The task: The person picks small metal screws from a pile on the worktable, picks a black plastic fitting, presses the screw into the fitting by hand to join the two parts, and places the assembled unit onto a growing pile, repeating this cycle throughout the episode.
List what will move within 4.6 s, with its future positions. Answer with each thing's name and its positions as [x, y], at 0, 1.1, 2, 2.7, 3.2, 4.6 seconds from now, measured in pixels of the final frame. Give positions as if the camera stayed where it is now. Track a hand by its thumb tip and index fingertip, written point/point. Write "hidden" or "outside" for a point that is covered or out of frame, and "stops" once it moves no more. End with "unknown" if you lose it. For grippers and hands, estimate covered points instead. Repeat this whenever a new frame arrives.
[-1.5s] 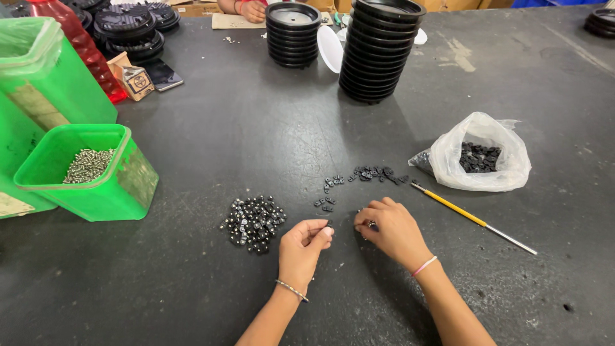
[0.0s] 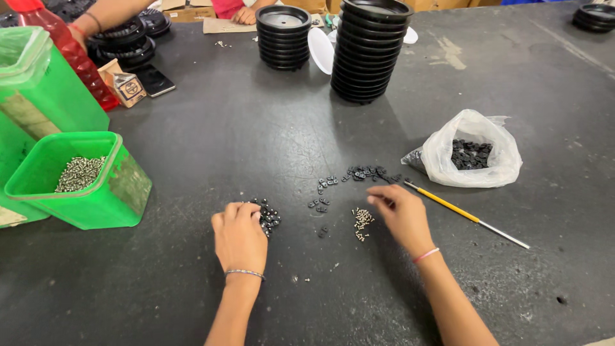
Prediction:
left hand: [257, 213]/[257, 207] [312, 227]/[314, 222] [318, 229]/[316, 225] [323, 232]/[321, 227] [324, 233]/[323, 228] [318, 230]/[320, 219]
right hand: [371, 199]/[372, 190] [359, 207]/[361, 202] [336, 223]/[332, 216] [332, 227]/[331, 222] [334, 229]/[331, 225] [365, 212]/[362, 208]

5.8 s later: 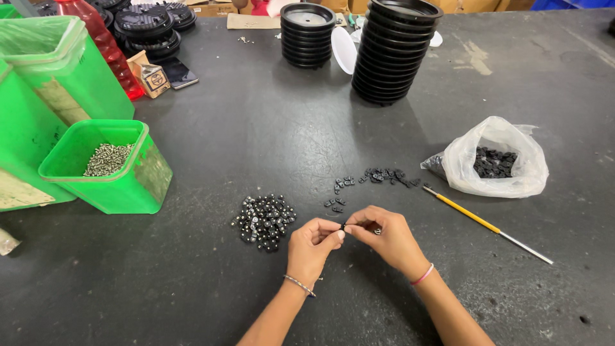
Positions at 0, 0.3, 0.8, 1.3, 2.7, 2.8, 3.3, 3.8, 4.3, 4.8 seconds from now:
small black plastic fitting: [337, 210] [337, 210] [337, 210] [337, 210] [333, 229] [333, 229] [341, 226] [344, 228] stops
left hand: [342, 233]/[340, 229] [342, 234]/[341, 229] [342, 235]/[341, 231] [287, 220]/[285, 214] [330, 235]/[333, 223] [331, 234]/[334, 223] [338, 231]/[337, 228] [341, 234]/[339, 229] [344, 235]/[343, 230] [346, 234]/[343, 228]
right hand: [351, 230]/[352, 224] [353, 230]/[348, 224] [351, 230]/[347, 225] [363, 213]/[356, 204] [391, 226]/[388, 221] [392, 224]/[389, 220] [350, 230]/[350, 224] stops

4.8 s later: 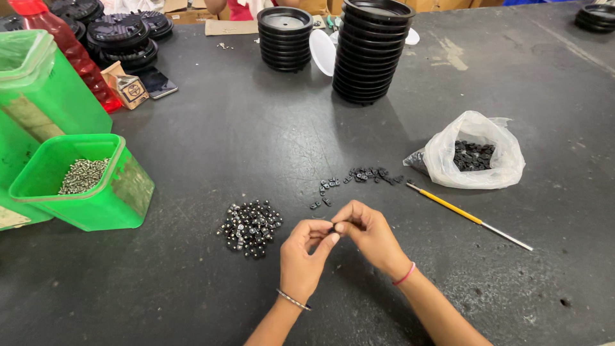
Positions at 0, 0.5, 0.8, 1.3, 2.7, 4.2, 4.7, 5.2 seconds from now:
small black plastic fitting: [332, 228] [321, 226] [315, 225] [318, 226] [328, 228] hidden hidden hidden
small black plastic fitting: [315, 205] [315, 205] [315, 205] [315, 205] [315, 205] [310, 227] [313, 230] [315, 234]
left hand: [332, 236]/[329, 229] [316, 225]/[316, 221] [316, 228]/[320, 218] [316, 230]/[318, 222] [326, 234]/[325, 232] [314, 235]/[308, 222] [313, 234]/[312, 231] [313, 237]/[314, 232]
right hand: [337, 228]/[336, 227] [366, 243]/[364, 222] [352, 220]/[351, 211] [348, 235]/[344, 227] [335, 231]/[331, 225] [352, 225]/[352, 218] [353, 226]/[352, 219] [349, 223]/[348, 218]

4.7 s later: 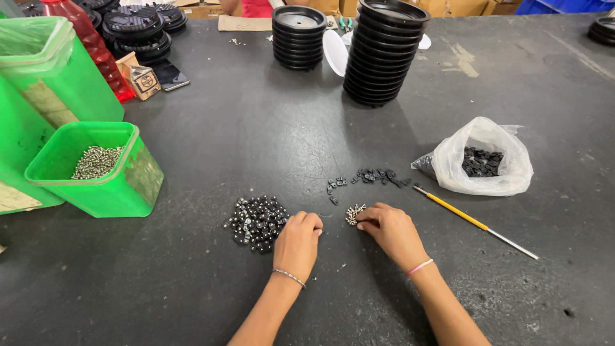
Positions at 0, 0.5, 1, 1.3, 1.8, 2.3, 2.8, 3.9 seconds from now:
small black plastic fitting: [319, 228] [321, 231] [328, 225] [331, 227] [335, 224] [330, 222] [325, 221] [330, 222]
left hand: [320, 231]/[318, 229] [319, 235]/[320, 229] [325, 230]/[323, 221] [328, 231]/[325, 225] [333, 230]/[332, 224] [315, 218]/[314, 214] [326, 227]/[328, 215] [327, 227]/[326, 224]
right hand: [360, 226]/[359, 218] [355, 222]/[355, 218] [337, 232]/[337, 225] [337, 230]/[339, 225] [344, 226]/[339, 222] [356, 228]/[356, 221] [350, 228]/[352, 223] [344, 224]/[339, 220]

